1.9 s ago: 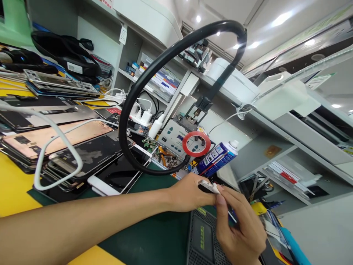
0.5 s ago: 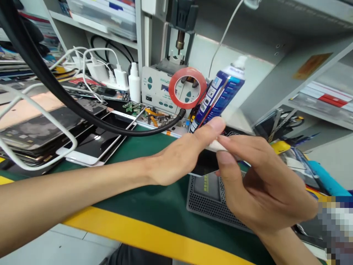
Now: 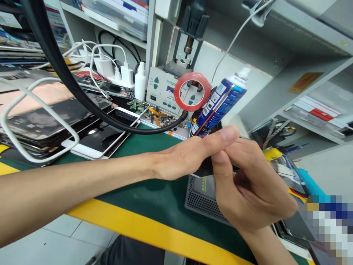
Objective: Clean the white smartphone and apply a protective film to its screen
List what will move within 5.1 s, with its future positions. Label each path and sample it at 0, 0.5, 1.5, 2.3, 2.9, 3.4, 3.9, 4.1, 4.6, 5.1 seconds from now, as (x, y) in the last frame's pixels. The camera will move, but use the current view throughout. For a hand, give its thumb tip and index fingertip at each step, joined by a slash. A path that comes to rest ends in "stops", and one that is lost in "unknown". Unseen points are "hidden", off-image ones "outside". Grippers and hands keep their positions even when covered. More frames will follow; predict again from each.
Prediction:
white smartphone: (207, 166) (206, 159) (199, 157) (191, 160) (201, 160) stops
small white cleaning wipe: (223, 142) (226, 138) (225, 136) (201, 135) (214, 141) (220, 141) stops
left hand: (236, 127)/(238, 166) (227, 118)/(229, 154) (220, 116)/(226, 157) (214, 109)/(240, 130) (222, 115)/(226, 148) (222, 117)/(221, 156) (223, 117)/(215, 158) (223, 119)/(220, 158) (222, 119)/(229, 149) (223, 118)/(226, 152)
right hand: (212, 156)/(212, 151) (227, 150)/(227, 143) (225, 148)/(226, 140) (204, 143)/(200, 139) (218, 152)/(215, 148) (223, 153)/(221, 147) stops

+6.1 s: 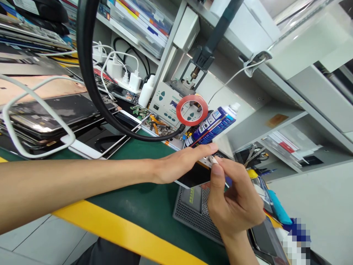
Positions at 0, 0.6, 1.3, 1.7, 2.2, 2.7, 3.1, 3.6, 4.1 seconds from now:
left hand: (221, 143)/(209, 177) (220, 145)/(212, 176) (219, 144)/(212, 173) (216, 146)/(212, 171) (220, 146)/(222, 168) (218, 149)/(226, 165) (220, 148)/(225, 168) (219, 148)/(221, 169) (220, 150)/(214, 173)

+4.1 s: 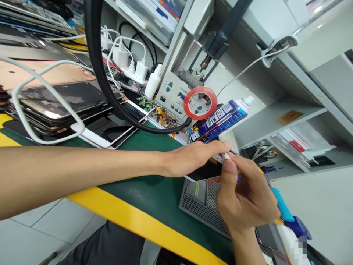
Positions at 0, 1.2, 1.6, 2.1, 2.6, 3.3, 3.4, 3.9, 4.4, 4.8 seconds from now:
left hand: (234, 144)/(225, 168) (231, 147)/(227, 165) (231, 146)/(225, 166) (234, 145)/(231, 168) (235, 144)/(231, 170) (234, 145)/(235, 168) (234, 145)/(235, 168) (236, 146)/(227, 170) (233, 147)/(230, 165) (229, 149)/(233, 167)

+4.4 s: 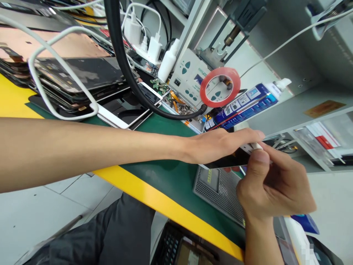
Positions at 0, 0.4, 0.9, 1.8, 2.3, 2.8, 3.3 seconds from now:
white smartphone: (234, 158) (233, 158) (234, 158) (234, 158) (235, 156) (244, 160) (232, 154)
small white cleaning wipe: (256, 146) (256, 147) (256, 147) (257, 147) (256, 145) (251, 142) (269, 146)
left hand: (266, 135)/(258, 155) (259, 137)/(261, 157) (260, 137)/(264, 155) (265, 135)/(263, 157) (265, 131)/(255, 156) (269, 129)/(247, 150) (242, 119)/(257, 135)
right hand: (252, 152)/(263, 142) (252, 152)/(262, 143) (252, 152)/(261, 143) (252, 153)/(262, 143) (253, 155)/(261, 150) (255, 152)/(247, 148) (274, 157)/(257, 150)

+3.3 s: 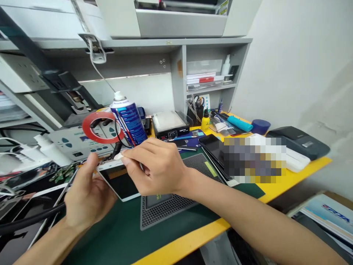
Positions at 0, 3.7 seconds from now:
white smartphone: (121, 179) (115, 187)
small white cleaning wipe: (119, 156) (100, 163)
left hand: (101, 151)/(117, 151) (102, 158)/(123, 163)
right hand: (126, 161)/(124, 161) (105, 164)/(99, 165)

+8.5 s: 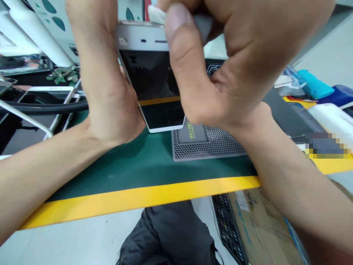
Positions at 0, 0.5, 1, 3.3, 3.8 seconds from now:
white smartphone: hidden hidden (142, 90) (144, 102) (150, 107)

